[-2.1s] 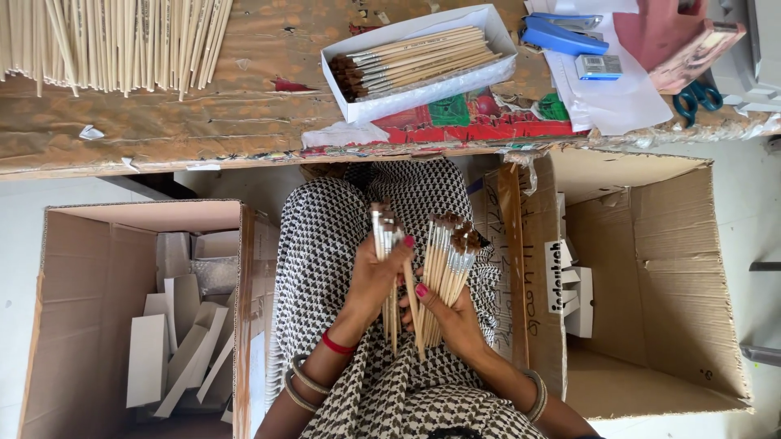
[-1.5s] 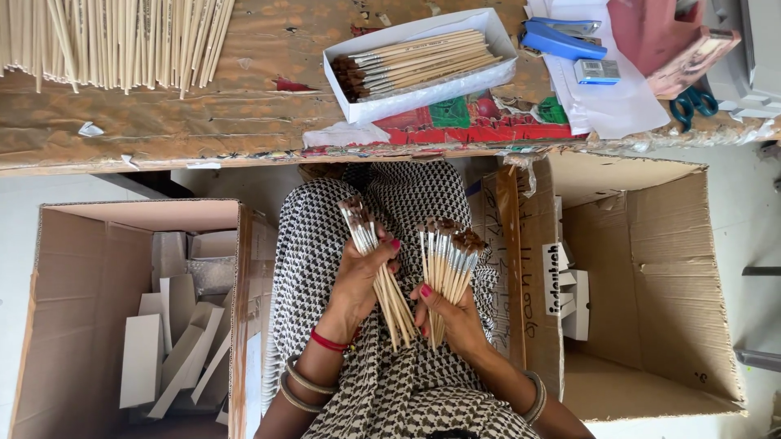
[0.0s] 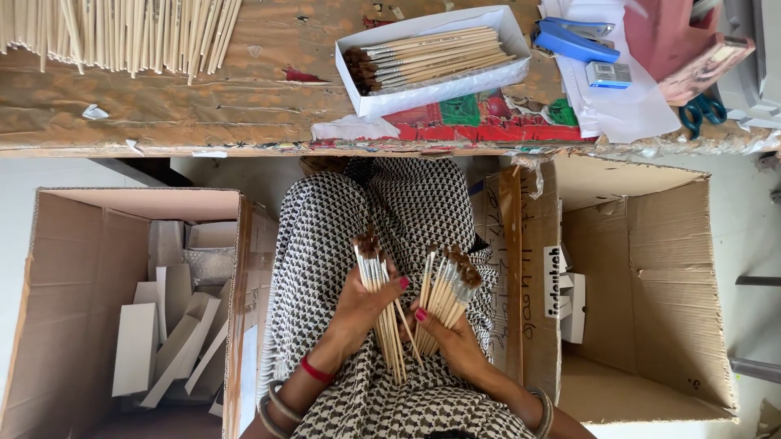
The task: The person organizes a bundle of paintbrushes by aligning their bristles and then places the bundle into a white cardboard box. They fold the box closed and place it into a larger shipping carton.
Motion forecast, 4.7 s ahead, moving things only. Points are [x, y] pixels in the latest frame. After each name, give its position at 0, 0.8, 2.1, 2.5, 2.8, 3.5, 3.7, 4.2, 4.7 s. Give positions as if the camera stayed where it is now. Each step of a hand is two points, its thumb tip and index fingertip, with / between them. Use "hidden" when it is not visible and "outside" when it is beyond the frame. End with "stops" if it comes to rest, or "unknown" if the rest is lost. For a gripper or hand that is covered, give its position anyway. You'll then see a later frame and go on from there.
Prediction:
bundle of paintbrushes: [382, 305] [372, 263] [380, 271] [392, 275] [405, 277] [393, 277] [395, 282] [386, 277] [371, 285]
bundle of paintbrushes: [445, 299] [447, 283] [452, 285] [453, 294] [455, 291] [457, 293] [451, 292] [450, 288] [462, 281]
left hand: [402, 281]/[395, 272] [401, 255]/[386, 247] [409, 259]/[407, 253] [418, 263]/[414, 259] [434, 270]/[431, 256] [422, 267]/[420, 257] [419, 263]/[411, 244] [408, 254]/[401, 243] [398, 268]/[390, 258]
right hand: [426, 319]/[418, 308] [429, 302]/[415, 308] [434, 305]/[417, 324] [435, 308]/[418, 338] [433, 308]/[421, 339] [437, 308]/[424, 344] [436, 309]/[431, 341] [442, 305]/[433, 343] [439, 299]/[434, 317]

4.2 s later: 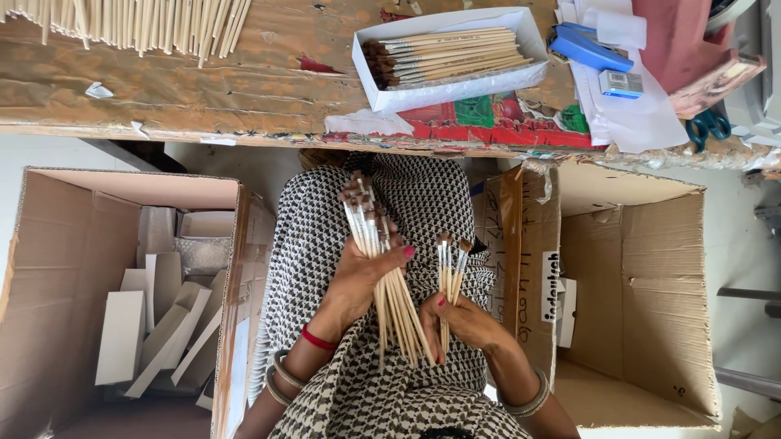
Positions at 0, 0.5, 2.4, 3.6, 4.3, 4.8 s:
bundle of paintbrushes: [386, 271] [371, 278] hidden [551, 148] [435, 59] [419, 107]
white paper sheet: hidden hidden [588, 37] [402, 76] [418, 122] hidden
left hand: [409, 247]/[401, 236] [398, 261]/[390, 251] unknown
right hand: [440, 300]/[430, 338] [437, 294]/[431, 311] [596, 118]/[587, 123] [458, 101]/[429, 88] [478, 114]/[439, 107] [441, 151]/[447, 61]

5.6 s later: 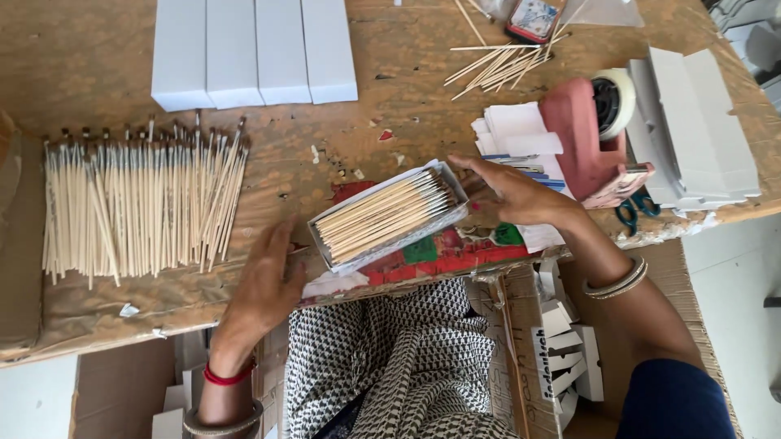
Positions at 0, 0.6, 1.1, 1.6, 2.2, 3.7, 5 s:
bundle of paintbrushes: [384, 216] [378, 237] [344, 232] [344, 232] [344, 232] hidden hidden
white cardboard box tray: [388, 219] [387, 239] [361, 229] stops
white paper sheet: [519, 134] [519, 134] [519, 134] [519, 134] [520, 184] [380, 222] [366, 221]
bubble wrap sheet: [403, 244] [405, 302] [380, 289] [380, 289] [380, 289] [380, 289] [397, 269]
small blue staple box: [549, 184] [549, 184] [549, 184] [549, 184] [534, 172] stops
left hand: [293, 266]/[291, 216] [307, 307]/[295, 229] [235, 253]/[214, 211] [474, 268]/[487, 255] [522, 232]/[527, 204] [331, 231]/[354, 207] [317, 273]/[332, 230]
right hand: [475, 208]/[445, 154] [473, 247]/[447, 178] [519, 365]/[511, 380] [535, 211]/[531, 208] [548, 177]/[541, 176] [439, 191]/[445, 197] [429, 253]/[404, 226]

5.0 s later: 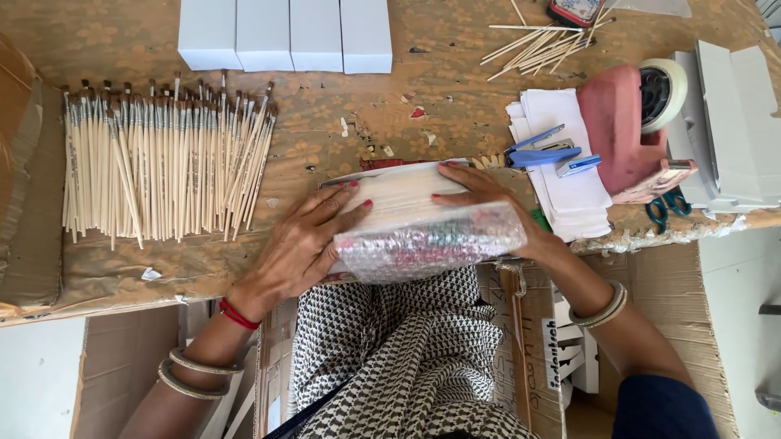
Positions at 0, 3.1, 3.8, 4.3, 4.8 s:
white cardboard box tray: [400, 205] [400, 205] hidden hidden [405, 248]
white cardboard box lid: hidden [536, 334] [411, 235] [389, 206] [399, 226]
bubble wrap sheet: [430, 244] [362, 180] hidden hidden hidden
left hand: [347, 242]/[366, 200] [345, 241]/[364, 196] [374, 232]/[394, 168] [364, 243]/[351, 198] [381, 265]/[343, 213]
right hand: [459, 233]/[436, 204] [548, 340]/[537, 341] [430, 197]/[465, 215] [414, 165]/[408, 155] [441, 261]/[439, 190]

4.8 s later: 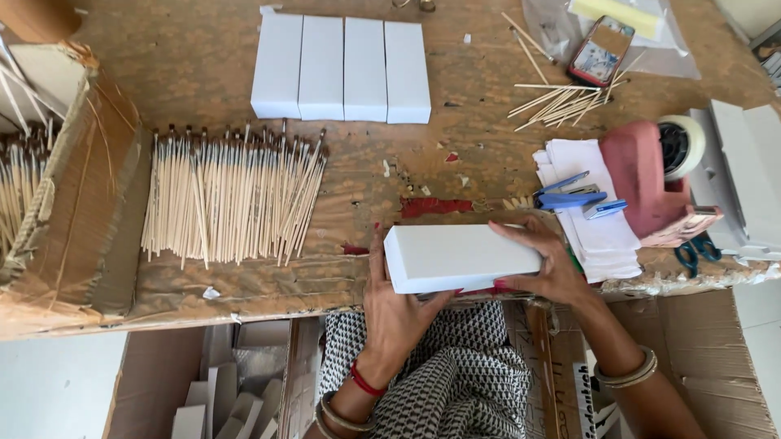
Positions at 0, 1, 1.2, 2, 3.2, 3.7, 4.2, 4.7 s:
white cardboard box lid: [464, 256] [453, 263] [459, 272] [466, 254] [471, 256] [485, 248] [475, 246] [481, 246]
left hand: [454, 290]/[422, 245] [456, 302]/[452, 226] [438, 318]/[446, 237] [430, 276]/[443, 260] [428, 272]/[427, 270] [443, 267]/[451, 253] [423, 272]/[454, 250] [429, 276]/[454, 257]
right hand: [498, 288]/[495, 225] [457, 300]/[446, 242] [471, 310]/[459, 231] [437, 295]/[446, 245] [693, 250]/[692, 245] [529, 249]/[463, 274] [516, 273]/[469, 302] [515, 248]/[457, 278]

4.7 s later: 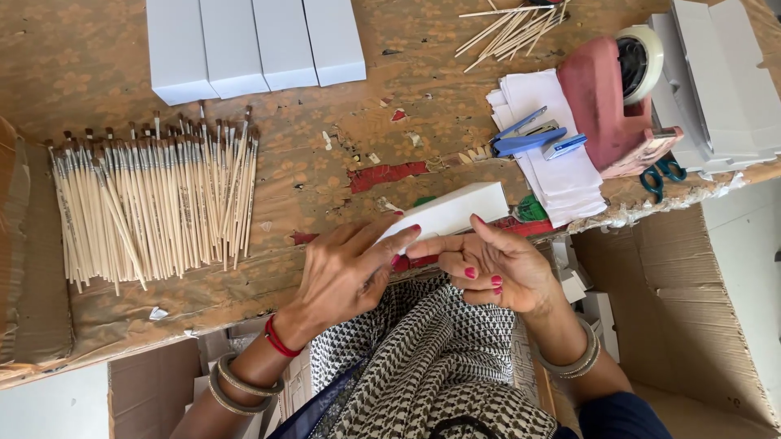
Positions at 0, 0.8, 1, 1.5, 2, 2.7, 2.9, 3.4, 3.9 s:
white cardboard box lid: [437, 217] [412, 200] [374, 199] [368, 215] [356, 213] [413, 209] [410, 222] [393, 173] [433, 173]
left hand: [385, 256]/[408, 234] [349, 257]/[324, 183] [367, 225]/[372, 202] [356, 210]/[349, 204] [350, 214]/[343, 188] [411, 239]/[415, 228] [409, 253]/[404, 230] [374, 201]/[412, 177] [398, 215]/[416, 164]
right hand: [474, 214]/[416, 253] [465, 219]/[503, 170] [483, 219]/[475, 204] [690, 127]/[672, 131] [671, 169]/[672, 169] [549, 251]/[454, 274] [557, 212]/[430, 253] [472, 257]/[413, 215] [688, 129]/[710, 112]

